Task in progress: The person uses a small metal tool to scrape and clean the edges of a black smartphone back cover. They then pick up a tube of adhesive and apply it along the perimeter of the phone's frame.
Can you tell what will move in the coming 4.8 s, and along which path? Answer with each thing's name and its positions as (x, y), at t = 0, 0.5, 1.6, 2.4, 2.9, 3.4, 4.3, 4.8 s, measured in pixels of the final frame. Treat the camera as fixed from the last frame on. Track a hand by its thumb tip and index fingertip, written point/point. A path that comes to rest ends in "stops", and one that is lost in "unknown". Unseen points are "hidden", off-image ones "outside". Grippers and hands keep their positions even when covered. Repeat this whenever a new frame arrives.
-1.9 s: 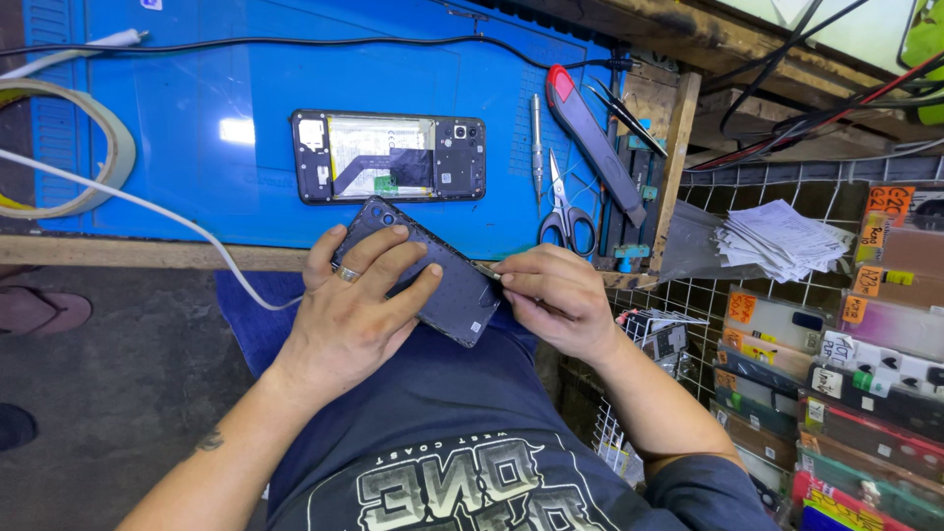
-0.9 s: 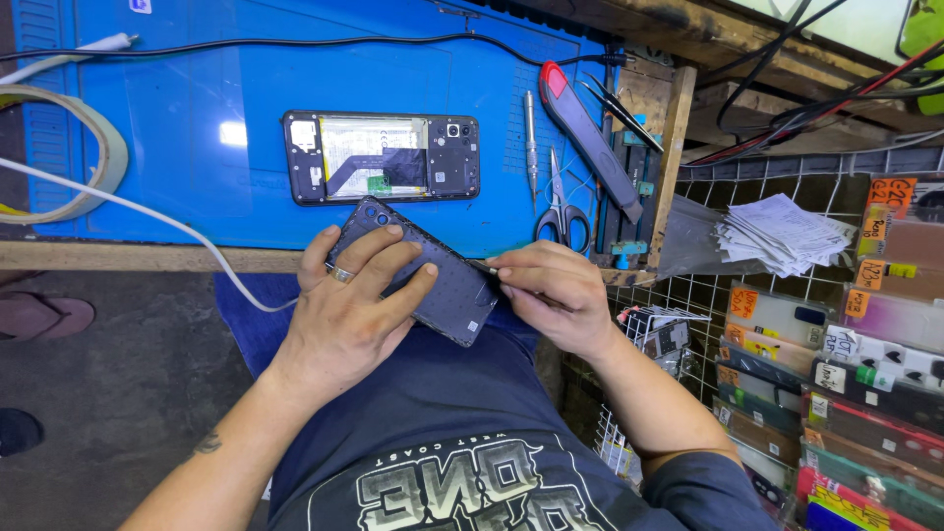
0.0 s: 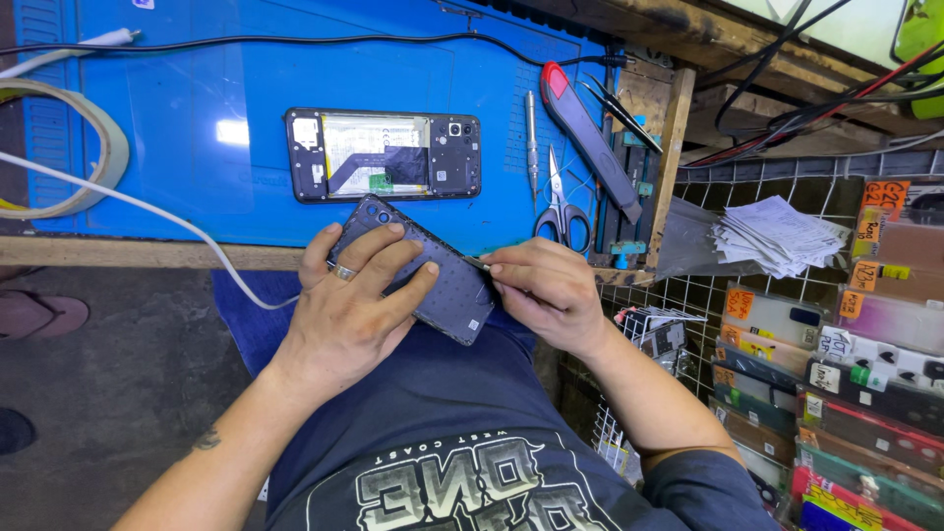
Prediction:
small metal scraper with brown handle: (516, 282) (482, 264) (541, 309) (526, 306) (515, 306) (507, 298) stops
left hand: (411, 312)/(431, 273) (410, 312)/(431, 275) (410, 324)/(436, 295) stops
right hand: (502, 288)/(496, 273) (469, 269)/(465, 247) (522, 309)/(513, 283) (503, 301)/(505, 287) (488, 295)/(493, 284) (483, 288)/(487, 276) stops

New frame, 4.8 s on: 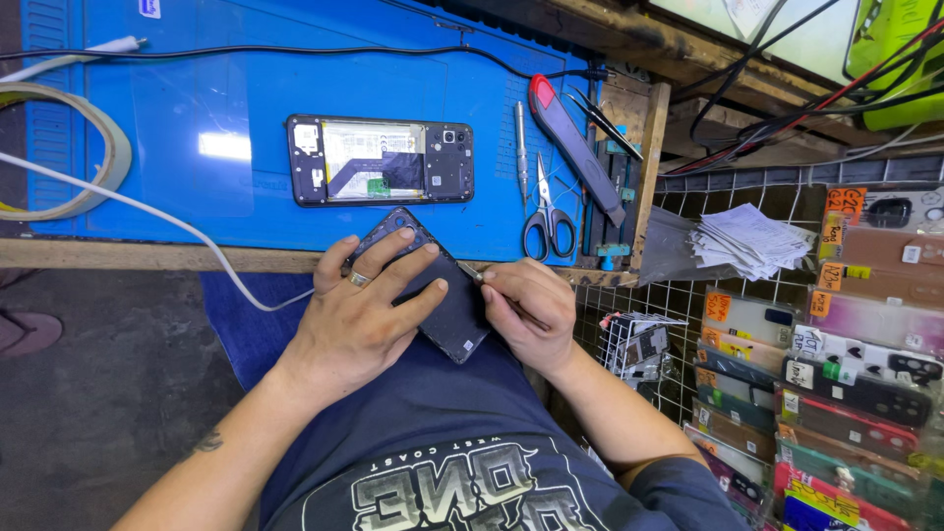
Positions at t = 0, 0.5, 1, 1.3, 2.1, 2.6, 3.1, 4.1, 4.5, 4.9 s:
small metal scraper with brown handle: (507, 298) (511, 297) (520, 276) (472, 268) (489, 263) (481, 267) (512, 259) (509, 299) stops
right hand: (483, 289)/(489, 280) (489, 289)/(493, 280) (498, 270)/(501, 248) (462, 271)/(455, 250) (480, 255)/(474, 238) (464, 263)/(463, 246) (501, 254)/(498, 234) (485, 291)/(495, 278) stops

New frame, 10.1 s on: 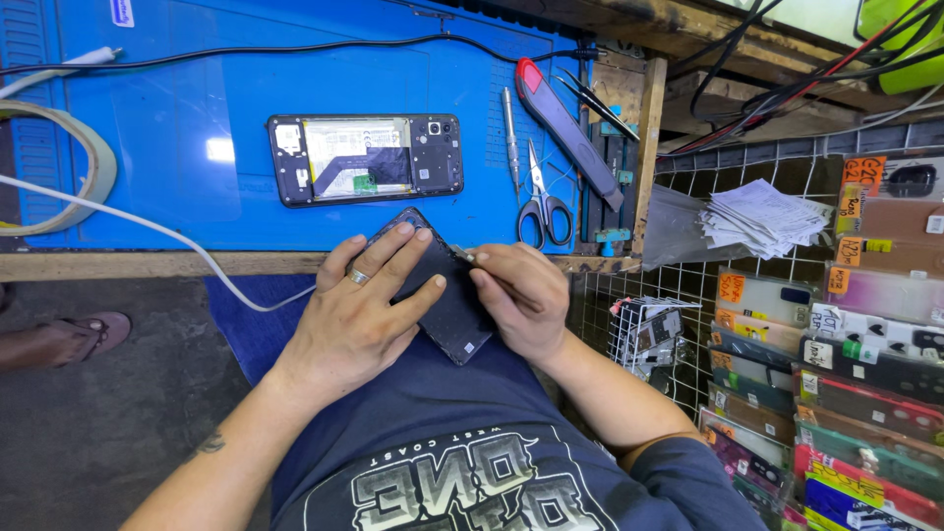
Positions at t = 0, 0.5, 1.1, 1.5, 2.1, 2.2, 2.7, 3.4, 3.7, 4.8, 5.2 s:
black smartphone back cover: (429, 285) (437, 288) (439, 287) (446, 297) (457, 301) stops
small metal scraper with brown handle: (497, 279) (475, 247) (487, 243) (560, 289) (521, 306) (518, 306) (505, 299) stops
left hand: (414, 322)/(439, 286) (423, 319)/(444, 287) (423, 317)/(444, 286) (428, 323)/(454, 289) (436, 309)/(461, 278) stops
right hand: (476, 273)/(481, 261) (456, 255)/(452, 234) (478, 250)/(469, 226) (539, 292)/(530, 269) (501, 303)/(504, 284) (498, 301)/(501, 285) (485, 294)/(489, 280) (488, 293)/(499, 282) (484, 288)/(496, 279) stops

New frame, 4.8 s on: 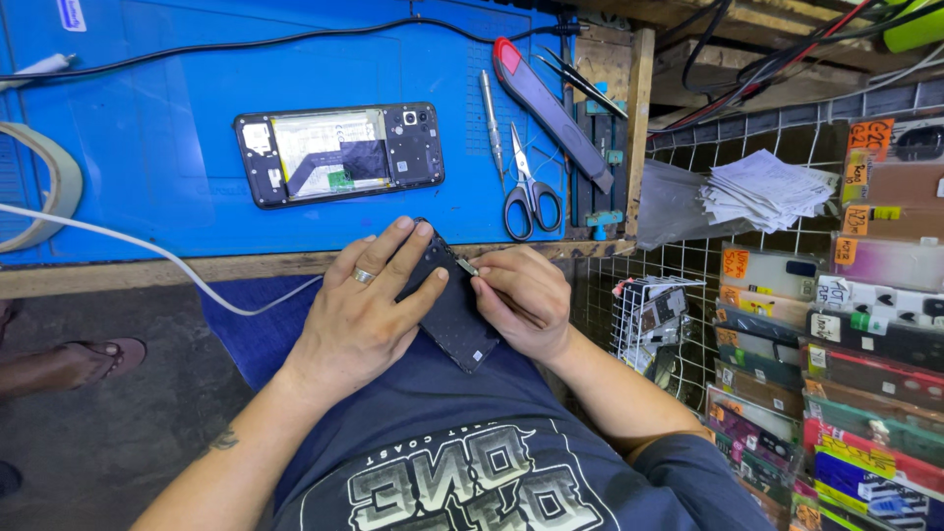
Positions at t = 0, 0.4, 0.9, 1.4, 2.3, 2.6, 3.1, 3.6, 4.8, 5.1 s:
small metal scraper with brown handle: (499, 291) (495, 288) (488, 281) (494, 285) (494, 283) (491, 283) (494, 288) (503, 286) (490, 282) (504, 259)
right hand: (473, 279)/(481, 273) (471, 274)/(479, 267) (466, 268)/(475, 260) (472, 272)/(479, 263) (470, 267)/(480, 257) (467, 271)/(475, 263) (469, 280)/(476, 268) (478, 273)/(486, 262) (469, 269)/(477, 260) (478, 255)/(477, 237)

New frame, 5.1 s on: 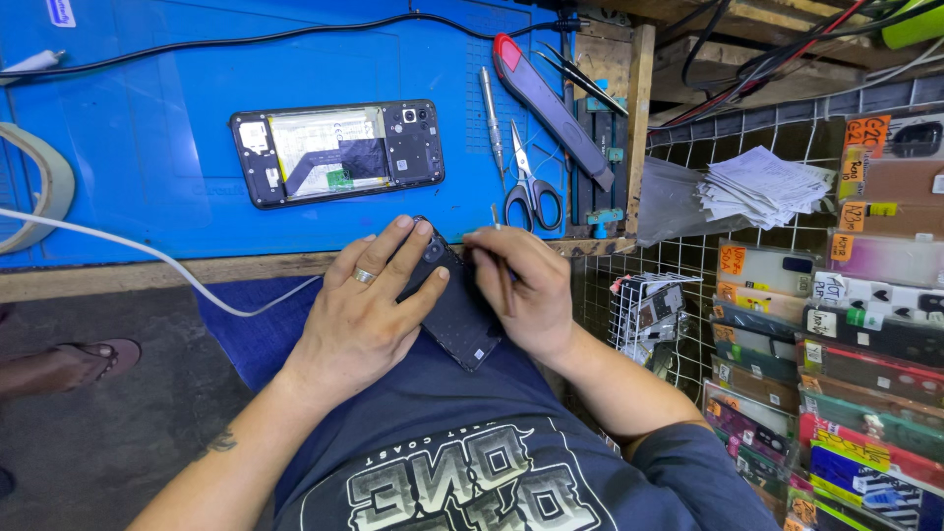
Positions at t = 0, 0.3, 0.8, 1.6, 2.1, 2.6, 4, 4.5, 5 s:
small metal scraper with brown handle: (503, 258) (470, 251) (459, 247) (497, 258) (469, 256) (530, 286) (526, 273) (501, 282) (502, 274)
right hand: (477, 254)/(476, 235) (446, 251)/(443, 235) (446, 254)/(442, 243) (473, 251)/(476, 241) (452, 265)/(446, 242) (501, 276)/(497, 236) (507, 274)/(500, 243) (480, 276)/(482, 259) (476, 266)/(478, 255)

